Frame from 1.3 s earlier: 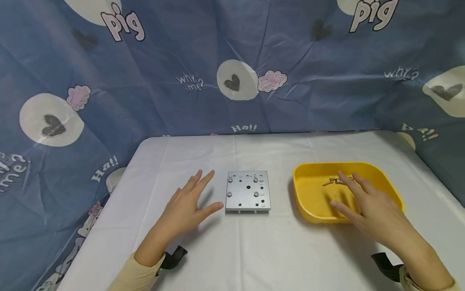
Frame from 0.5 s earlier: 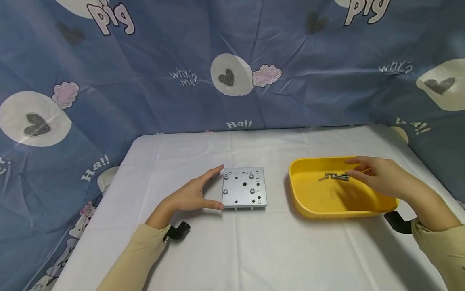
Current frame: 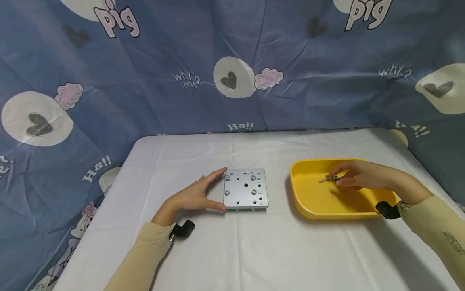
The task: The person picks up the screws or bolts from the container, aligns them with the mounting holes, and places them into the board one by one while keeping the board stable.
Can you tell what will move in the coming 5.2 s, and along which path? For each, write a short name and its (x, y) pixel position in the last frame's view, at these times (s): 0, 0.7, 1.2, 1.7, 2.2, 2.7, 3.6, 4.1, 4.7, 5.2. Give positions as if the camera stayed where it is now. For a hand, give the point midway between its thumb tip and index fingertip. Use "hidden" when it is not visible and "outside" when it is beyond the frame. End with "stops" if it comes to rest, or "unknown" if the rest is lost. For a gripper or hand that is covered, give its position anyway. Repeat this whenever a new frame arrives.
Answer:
small silver screw: (324, 181) (325, 181) (326, 183) (328, 190) (327, 190) (326, 189) (326, 190) (324, 186) (326, 175) (317, 160)
right hand: (329, 181) (326, 181) (325, 183) (326, 187) (327, 191) (326, 192) (325, 193) (325, 188) (325, 174) (317, 159)

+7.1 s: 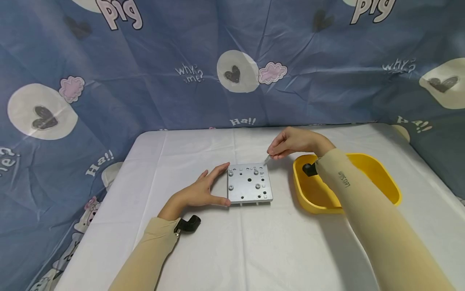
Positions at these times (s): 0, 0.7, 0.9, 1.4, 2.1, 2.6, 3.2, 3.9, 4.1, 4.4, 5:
small silver screw: (267, 159) (262, 163) (262, 163) (262, 164) (260, 164) (261, 165) (261, 167) stops
right hand: (266, 153) (259, 158) (259, 158) (258, 159) (256, 160) (256, 162) (255, 163) (257, 161) (260, 160) (267, 159) (282, 157)

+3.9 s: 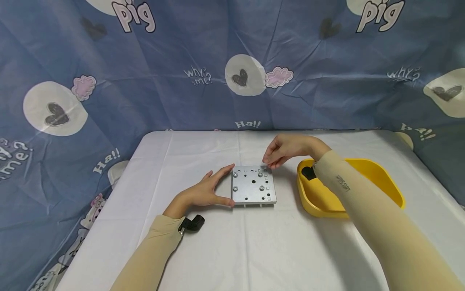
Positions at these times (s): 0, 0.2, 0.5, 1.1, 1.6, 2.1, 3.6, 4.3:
right hand: (261, 163) (265, 162) (272, 161) (286, 159) (300, 161) (312, 163) (349, 181) (347, 182)

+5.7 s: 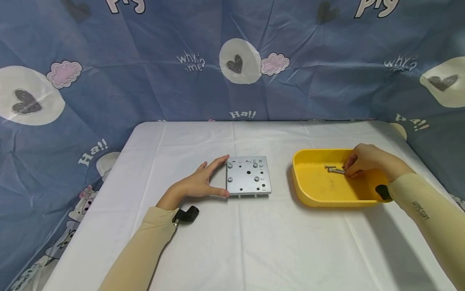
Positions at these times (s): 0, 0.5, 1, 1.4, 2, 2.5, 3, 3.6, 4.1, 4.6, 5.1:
small silver screw: hidden hidden hidden (342, 169) (347, 170) (346, 166) (340, 162) (330, 156) (318, 154) (306, 152) (294, 151)
right hand: (343, 174) (343, 175) (342, 175) (343, 175) (347, 175) (346, 167) (340, 161) (329, 153) (316, 152) (304, 149) (292, 147)

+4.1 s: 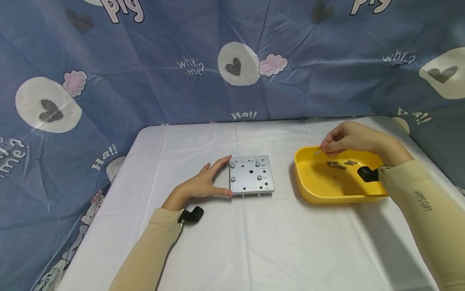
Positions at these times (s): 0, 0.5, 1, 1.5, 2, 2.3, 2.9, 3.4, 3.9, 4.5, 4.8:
small silver screw: (319, 152) (307, 150) (295, 150) (287, 150) (280, 150) (273, 151) (265, 154) (258, 155) (254, 157) (252, 157) (250, 157)
right hand: (317, 149) (305, 147) (293, 146) (286, 147) (278, 146) (272, 147) (263, 150) (257, 151) (253, 152) (250, 152) (248, 151)

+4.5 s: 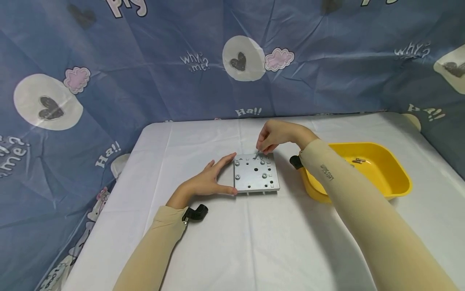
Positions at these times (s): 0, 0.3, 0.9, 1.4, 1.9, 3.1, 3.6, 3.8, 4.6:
right hand: (254, 149) (253, 149) (250, 151) (248, 152) (247, 154) (257, 149) (265, 147) (269, 146) (291, 143)

